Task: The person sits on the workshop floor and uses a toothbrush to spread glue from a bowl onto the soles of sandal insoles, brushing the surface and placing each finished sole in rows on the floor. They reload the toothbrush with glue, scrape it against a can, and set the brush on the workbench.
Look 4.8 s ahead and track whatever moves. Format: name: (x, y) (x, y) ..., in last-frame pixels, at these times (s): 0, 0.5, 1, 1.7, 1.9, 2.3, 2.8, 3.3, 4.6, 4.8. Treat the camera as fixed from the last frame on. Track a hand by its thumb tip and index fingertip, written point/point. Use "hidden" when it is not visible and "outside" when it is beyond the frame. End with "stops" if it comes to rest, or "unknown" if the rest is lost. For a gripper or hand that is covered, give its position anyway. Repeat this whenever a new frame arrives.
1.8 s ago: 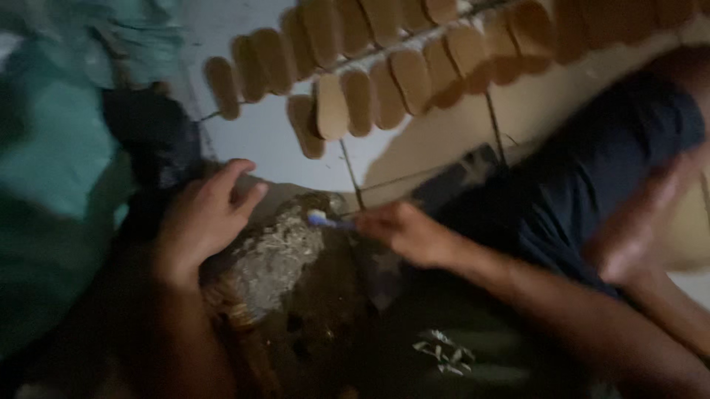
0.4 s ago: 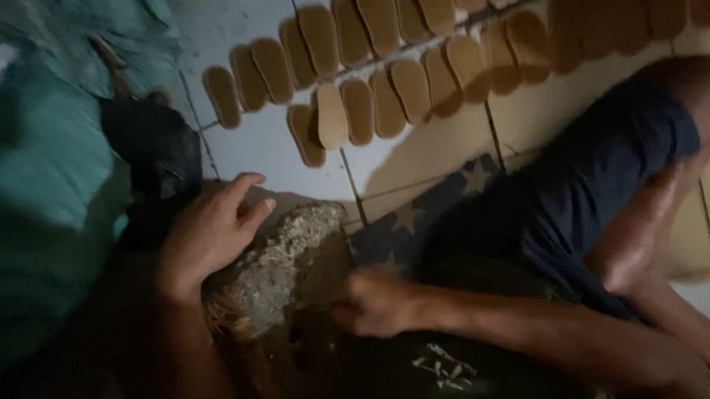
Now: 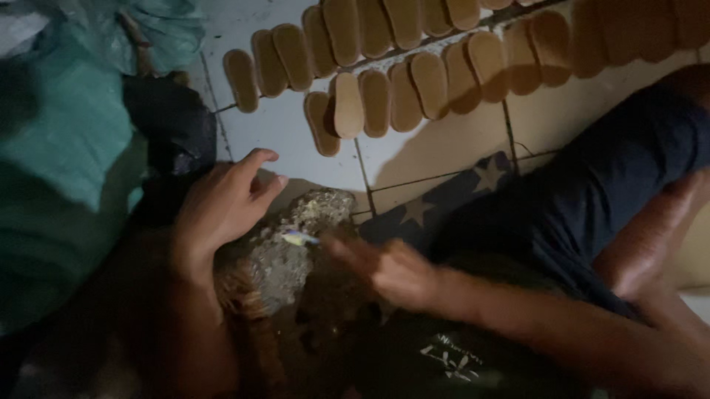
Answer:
blue toothbrush: (311, 239) (342, 219) (332, 253) (304, 221) (344, 236) (331, 262) (316, 292) (362, 202) (365, 211) (366, 212)
left hand: (282, 184)/(272, 161) (285, 180)/(275, 156) (280, 176)/(269, 155) (275, 169)/(262, 142) (273, 170)/(257, 142) (275, 177)/(261, 148) (272, 176)/(257, 151) (272, 182)/(260, 155) stops
right hand: (364, 276)/(330, 237) (382, 241)/(360, 216) (376, 268)/(340, 240) (354, 263)/(316, 235) (375, 250)/(353, 230) (340, 229)/(302, 191) (366, 305)/(346, 295) (390, 202)/(370, 202) (365, 260)/(362, 258) (395, 217)/(379, 217)

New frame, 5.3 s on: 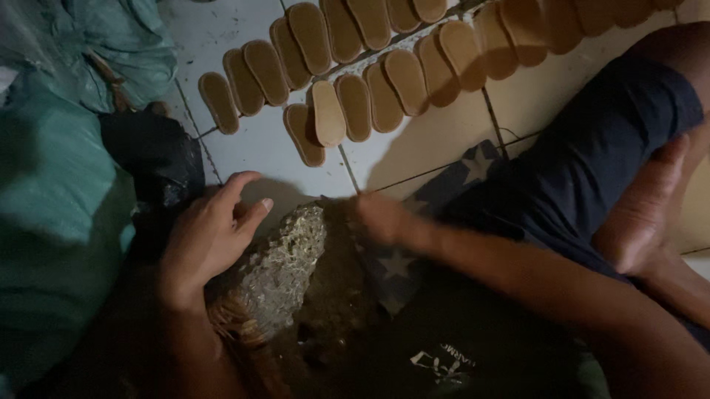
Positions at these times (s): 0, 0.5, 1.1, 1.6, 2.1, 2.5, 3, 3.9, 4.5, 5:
blue toothbrush: (359, 216) (359, 214) (325, 237) (286, 263) (281, 270) (269, 243) (276, 246) (288, 250) (343, 228) (330, 268)
left hand: (269, 205)/(256, 175) (267, 208)/(253, 179) (269, 205)/(256, 177) (263, 198)/(248, 171) (260, 190)/(243, 166) (261, 192)/(243, 166) (261, 194)/(246, 169) (262, 198)/(247, 173) (264, 196)/(250, 170) (256, 193)/(240, 170)
right hand: (349, 218)/(347, 214) (384, 216)/(371, 220) (375, 291)/(377, 291) (347, 290)/(283, 253) (358, 294)/(301, 249) (335, 286)/(277, 236) (378, 280)/(356, 261) (325, 261)/(301, 249) (366, 238)/(355, 224) (364, 270)/(331, 250)

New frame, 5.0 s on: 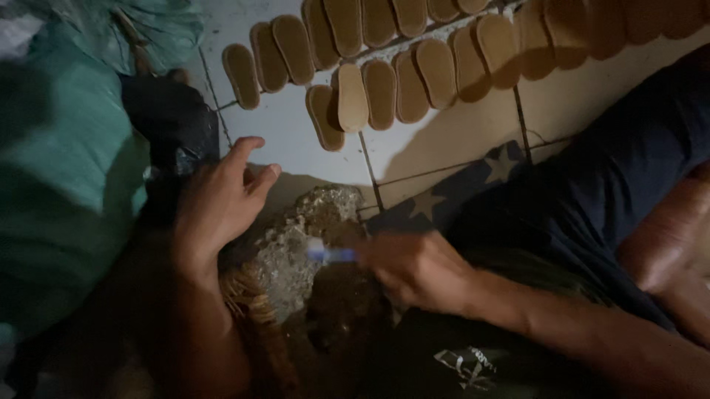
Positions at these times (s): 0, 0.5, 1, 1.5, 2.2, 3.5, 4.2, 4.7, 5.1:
blue toothbrush: (342, 255) (325, 250) (304, 207) (354, 250) (312, 252) (320, 211) (336, 248) (297, 214) (308, 238)
left hand: (274, 172)/(259, 146) (245, 143)/(223, 124) (247, 142)/(224, 120) (251, 143)/(227, 121) (255, 147)/(232, 124) (257, 147)/(234, 124) (253, 146)/(234, 127) (255, 146)/(236, 125) (259, 149)/(238, 127)
right hand: (376, 261)/(345, 236) (372, 276)/(341, 233) (340, 233)/(320, 227) (394, 256)/(367, 249) (365, 304)/(327, 280) (353, 226)/(328, 189) (377, 259)/(355, 249) (341, 245)/(311, 210) (355, 278)/(315, 235)

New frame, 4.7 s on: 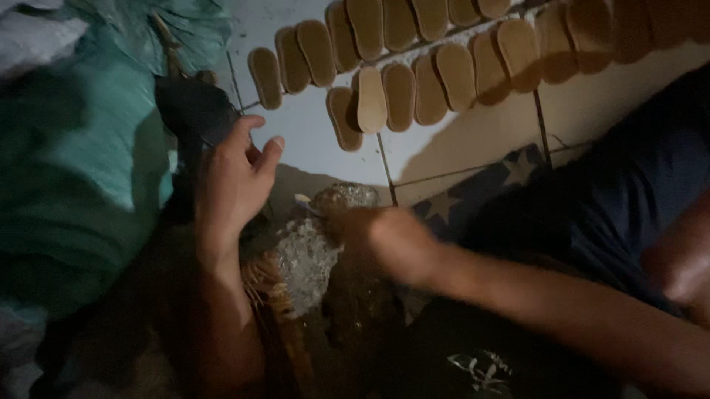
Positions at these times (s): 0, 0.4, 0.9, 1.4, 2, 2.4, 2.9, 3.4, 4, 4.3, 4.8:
blue toothbrush: (315, 209) (325, 233) (326, 223) (344, 214) (334, 205) (344, 227) (325, 222) (315, 218) (357, 243) (402, 232) (327, 235)
right hand: (357, 241)/(329, 205) (370, 274)/(333, 230) (367, 272)/(333, 229) (377, 227)/(359, 213) (368, 231)/(333, 201) (369, 246)/(341, 224) (379, 258)/(330, 214) (357, 271)/(311, 213) (388, 273)/(358, 240) (421, 221)/(391, 228) (385, 277)/(358, 242)

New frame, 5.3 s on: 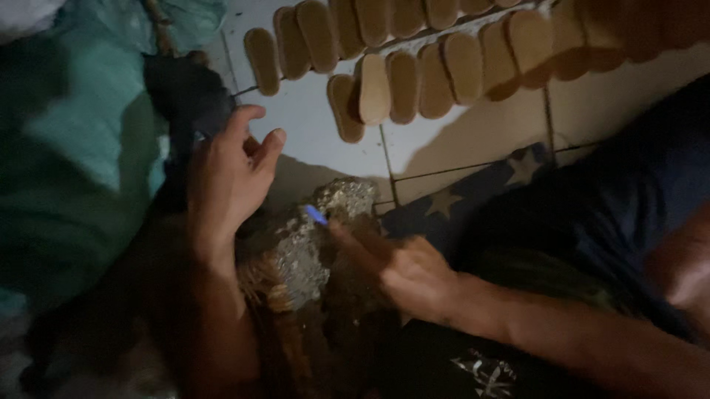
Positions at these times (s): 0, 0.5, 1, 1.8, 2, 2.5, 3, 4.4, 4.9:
blue toothbrush: (321, 218) (317, 199) (327, 193) (360, 207) (300, 203) (296, 196) (300, 218) (330, 240) (358, 225)
right hand: (381, 276)/(335, 225) (347, 227)/(317, 194) (381, 247)/(347, 197) (389, 218)/(367, 207) (346, 240)/(322, 204) (363, 249)/(310, 195) (375, 269)/(334, 220) (381, 271)/(352, 231) (417, 266)/(385, 230)

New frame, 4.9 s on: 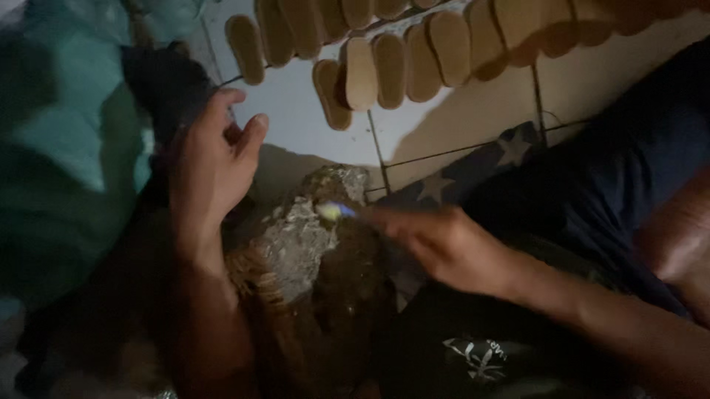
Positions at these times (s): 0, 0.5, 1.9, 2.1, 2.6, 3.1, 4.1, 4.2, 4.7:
blue toothbrush: (347, 212) (377, 206) (497, 184) (594, 176) outside outside outside outside outside
left hand: (263, 119)/(241, 97) (266, 124)/(244, 97) (242, 141)/(219, 121) (197, 142)/(175, 135) outside outside outside outside outside
right hand: (407, 251)/(375, 216) (430, 232)/(412, 220) (519, 208)/(516, 190) (604, 200)/(624, 181) outside outside outside outside outside

